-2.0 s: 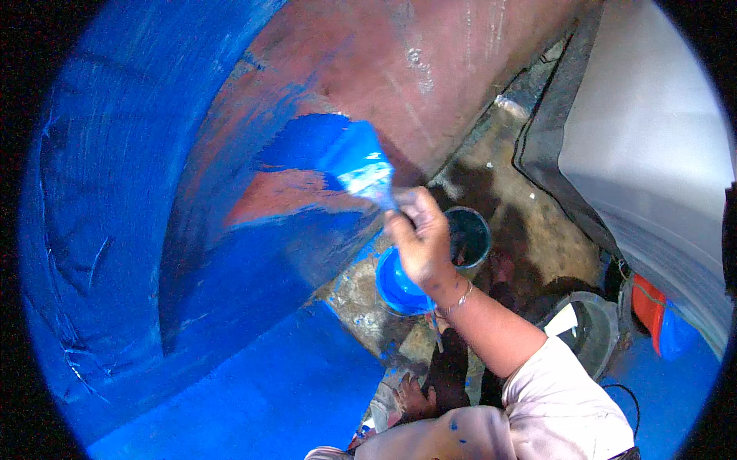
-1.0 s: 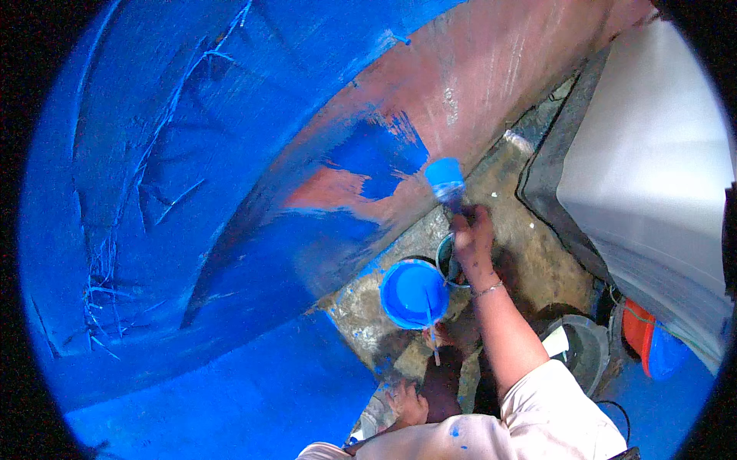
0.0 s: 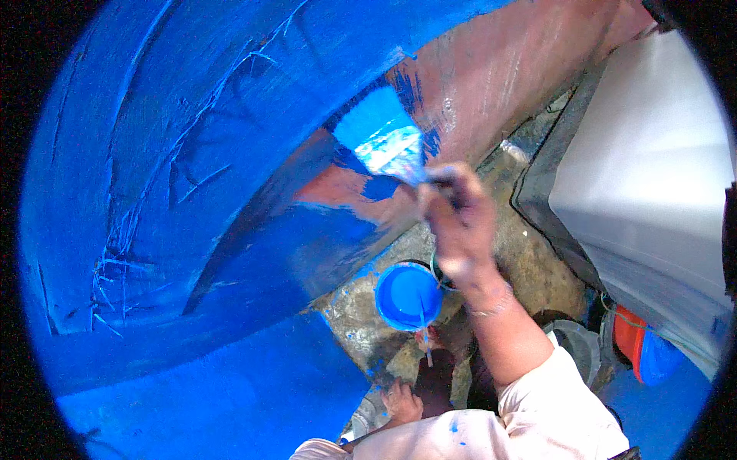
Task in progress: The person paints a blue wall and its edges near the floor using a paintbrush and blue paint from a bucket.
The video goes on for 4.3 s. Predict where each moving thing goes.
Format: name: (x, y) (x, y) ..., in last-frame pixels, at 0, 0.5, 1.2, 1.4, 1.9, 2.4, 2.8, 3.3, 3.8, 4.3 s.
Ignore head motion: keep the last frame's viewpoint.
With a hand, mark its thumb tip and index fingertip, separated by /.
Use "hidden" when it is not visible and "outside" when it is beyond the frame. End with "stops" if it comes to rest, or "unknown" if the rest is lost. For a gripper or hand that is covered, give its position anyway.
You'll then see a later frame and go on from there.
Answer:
wide paintbrush with blue paint: (391, 151) (383, 158) (325, 192) (299, 237) (548, 34) (575, 29) (551, 67) (461, 118) (481, 68) (457, 79)
right hand: (430, 189)/(430, 182) (411, 198)/(411, 189) (353, 231)/(356, 212) (346, 256)/(343, 236) (582, 54)/(578, 50) (568, 48)/(577, 45) (565, 108)/(569, 95) (506, 150)/(505, 130) (487, 127)/(486, 99) (491, 120)/(487, 98)

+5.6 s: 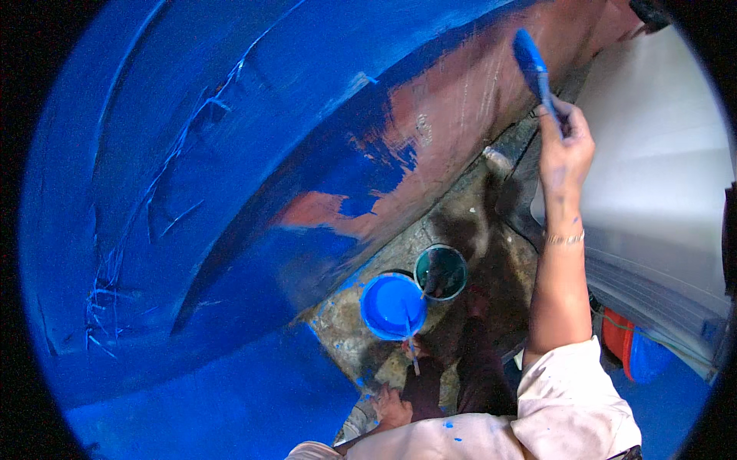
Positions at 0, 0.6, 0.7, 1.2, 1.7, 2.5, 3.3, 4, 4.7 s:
wide paintbrush with blue paint: (539, 78) (243, 308) (261, 269) (380, 157) (346, 209) (351, 221) (325, 239) (310, 249) (260, 301)
left hand: (405, 403)/(396, 391) (406, 403)/(396, 391) (405, 404)/(395, 392) (400, 406)/(391, 393) (403, 405)/(394, 393) (408, 405)/(398, 393) (403, 407)/(394, 394) (411, 419)/(398, 409) (412, 427)/(396, 420)
right hand: (530, 108)/(531, 102) (285, 330)/(269, 308) (307, 283)/(302, 267) (388, 208)/(389, 192) (370, 250)/(351, 235) (370, 260)/(360, 250) (350, 278)/(340, 268) (328, 294)/(320, 285) (282, 326)/(276, 325)

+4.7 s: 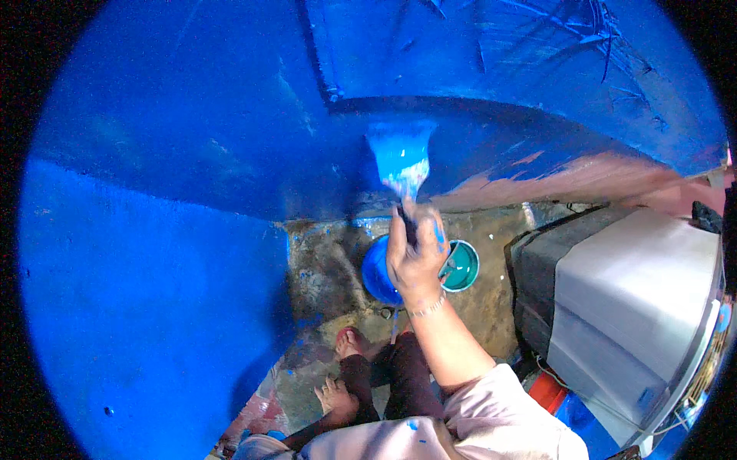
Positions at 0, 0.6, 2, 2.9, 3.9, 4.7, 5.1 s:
wide paintbrush with blue paint: (405, 175) (407, 209) (324, 142) (302, 224) (394, 180) (347, 225) (491, 194)
right hand: (404, 218)/(405, 211) (406, 247)/(413, 235) (332, 211)/(332, 195) (312, 257)/(306, 230) (396, 228)/(401, 202) (354, 256)/(356, 257) (477, 227)/(467, 227)

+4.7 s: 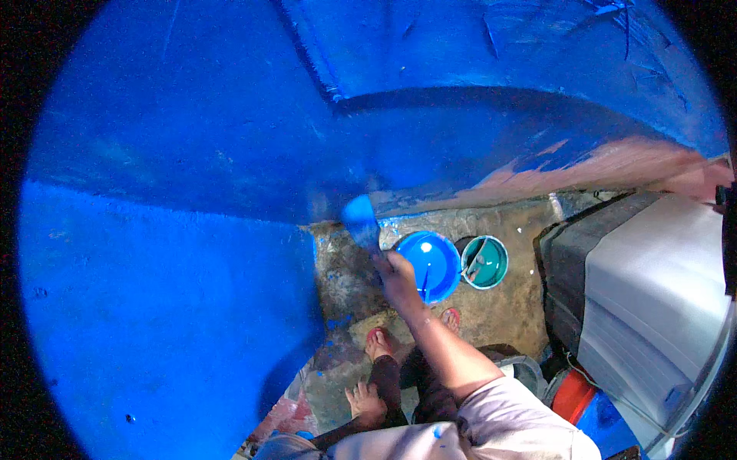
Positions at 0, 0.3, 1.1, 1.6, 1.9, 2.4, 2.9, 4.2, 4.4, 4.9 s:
wide paintbrush with blue paint: (365, 229) (513, 188) (564, 170) (577, 175) (523, 213) (475, 225) (575, 183) (443, 169) (437, 271) (430, 264)
right hand: (374, 260)/(377, 261) (499, 226)/(489, 225) (556, 197)/(544, 195) (569, 208)/(555, 204) (523, 238)/(515, 236) (477, 238)/(473, 242) (555, 225)/(556, 206) (443, 221)/(449, 195) (440, 299)/(437, 280) (431, 281)/(430, 273)

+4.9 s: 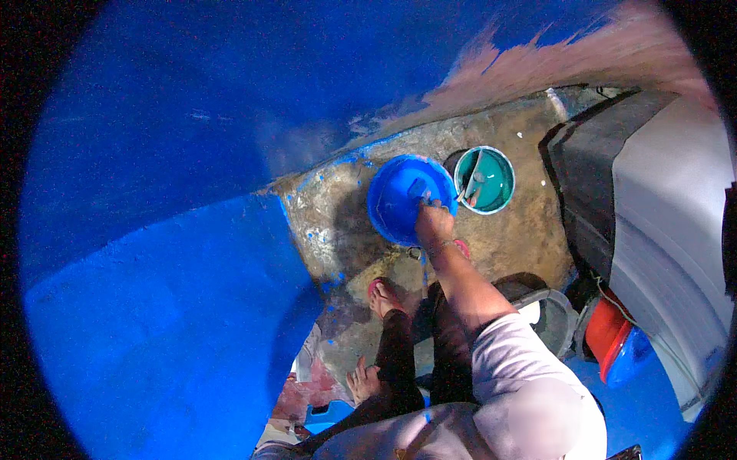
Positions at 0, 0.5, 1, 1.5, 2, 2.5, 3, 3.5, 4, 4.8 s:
wide paintbrush with blue paint: (421, 193) (425, 195) (429, 219) (437, 226) (445, 195) (625, 26) (587, 80) (624, 60) (639, 62) (576, 68)
left hand: (384, 378)/(375, 369) (382, 381)/(374, 375) (381, 381)/(373, 375) (376, 373)/(367, 367) (368, 371)/(363, 361) (374, 366)/(368, 354) (378, 365)/(371, 350) (377, 361)/(371, 349) stops
right hand: (426, 214)/(424, 204) (424, 208)/(427, 193) (439, 241)/(434, 223) (446, 249)/(448, 237) (458, 215)/(458, 202) (626, 56)/(623, 52) (596, 97)/(598, 99) (628, 90)/(628, 87) (648, 93)/(647, 91) (586, 93)/(588, 94)

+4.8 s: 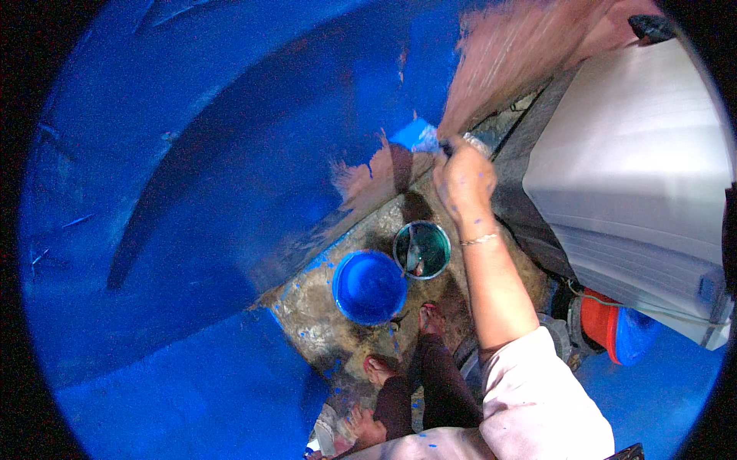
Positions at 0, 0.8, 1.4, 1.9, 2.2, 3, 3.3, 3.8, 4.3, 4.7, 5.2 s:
wide paintbrush with blue paint: (427, 139) (413, 168) (381, 136) (384, 166) (403, 133) (455, 166) (425, 146) (432, 151) (436, 148) (465, 208) (491, 330)
left hand: (377, 423)/(370, 414) (376, 424)/(367, 413) (377, 425)/(369, 413) (375, 426)/(367, 415) (378, 427)/(369, 417) (386, 425)/(377, 416) (383, 423)/(376, 416) (386, 427)/(377, 417) (381, 426)/(374, 416) (376, 425)/(369, 414) (358, 426)/(352, 416)
right hand: (441, 157)/(448, 153) (425, 185)/(431, 177) (389, 168)/(396, 159) (402, 186)/(410, 180) (412, 166)/(417, 158) (457, 182)/(466, 179) (444, 160)/(450, 156) (439, 168)/(447, 158) (449, 170)/(456, 163) (484, 232)/(482, 229) (506, 357)/(506, 347)

